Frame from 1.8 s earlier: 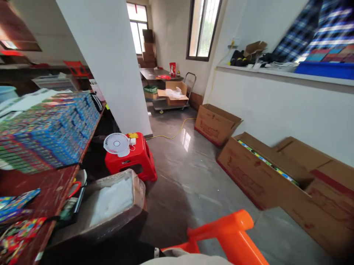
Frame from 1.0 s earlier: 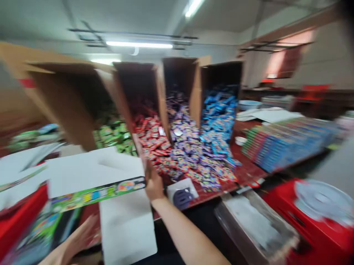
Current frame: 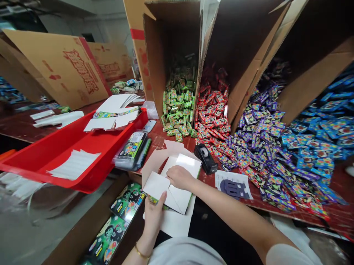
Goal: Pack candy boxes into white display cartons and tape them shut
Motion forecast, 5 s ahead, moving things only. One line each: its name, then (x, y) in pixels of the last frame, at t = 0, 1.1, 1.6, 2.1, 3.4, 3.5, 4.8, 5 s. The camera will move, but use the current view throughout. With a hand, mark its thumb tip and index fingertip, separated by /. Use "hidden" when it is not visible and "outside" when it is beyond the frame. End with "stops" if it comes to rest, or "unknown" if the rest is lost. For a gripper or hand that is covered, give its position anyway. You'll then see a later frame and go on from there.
white display carton with green printed lid: (171, 180) (175, 183) (182, 178) (178, 178) (179, 182) (180, 183) (183, 187) (185, 189)
left hand: (164, 191)/(157, 188) (168, 189)/(171, 175) (172, 178)/(162, 167) (166, 170)/(160, 170) (169, 183)/(168, 178) (170, 184)/(169, 177) (169, 173)/(168, 173) (175, 180)/(168, 171)
right hand: (167, 177)/(169, 178) (185, 171)/(176, 171) (191, 183)/(202, 173) (193, 175)/(198, 166) (187, 190)/(194, 174) (189, 189)/(194, 175) (185, 167)/(186, 158) (187, 169)/(186, 158)

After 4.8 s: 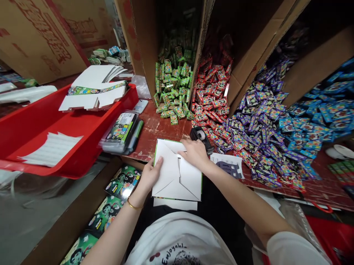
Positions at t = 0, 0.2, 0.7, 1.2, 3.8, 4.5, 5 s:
white display carton with green printed lid: (178, 171) (180, 173) (179, 173) (178, 172) hidden (185, 126) hidden
left hand: (163, 158)/(162, 158) (170, 165)/(162, 156) (172, 171)/(163, 159) (171, 166)/(162, 158) unknown
right hand: (180, 152)/(181, 142) (182, 154)/(181, 142) (188, 159)/(207, 144) (191, 161)/(199, 147) unknown

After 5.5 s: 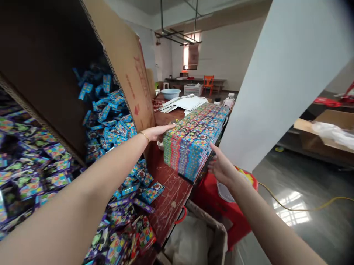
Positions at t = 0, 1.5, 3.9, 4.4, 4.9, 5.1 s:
small stack of multicolored candy boxes: (197, 130) hidden (191, 161) outside hidden hidden

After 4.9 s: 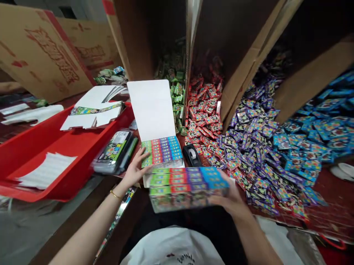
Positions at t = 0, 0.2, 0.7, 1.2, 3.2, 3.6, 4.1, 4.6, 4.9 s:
white display carton with green printed lid: (159, 144) (156, 144) (156, 144) (158, 143) (158, 143) (162, 163) (160, 159) stops
small stack of multicolored candy boxes: (194, 182) (160, 176) (190, 183) (215, 145) (161, 175) hidden hidden hidden hidden
left hand: (147, 163)/(148, 153) (126, 175)/(135, 162) (152, 185)/(156, 173) (162, 180)/(156, 169) (129, 159)/(140, 154) (136, 138)/(148, 140) (154, 181)/(156, 162) (148, 183)/(147, 167) (141, 181)/(143, 174)

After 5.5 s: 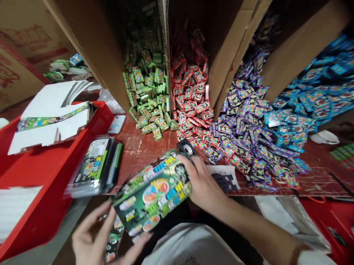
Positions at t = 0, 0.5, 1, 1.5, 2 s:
white display carton with green printed lid: (154, 195) (142, 152) (141, 158) stops
black tape dispenser: (187, 149) (189, 154) (186, 156) (187, 158) (187, 160)
right hand: (187, 187)/(178, 160) (193, 143)/(193, 144) (192, 166)/(192, 167) (197, 179)/(196, 182) (207, 183)/(199, 187)

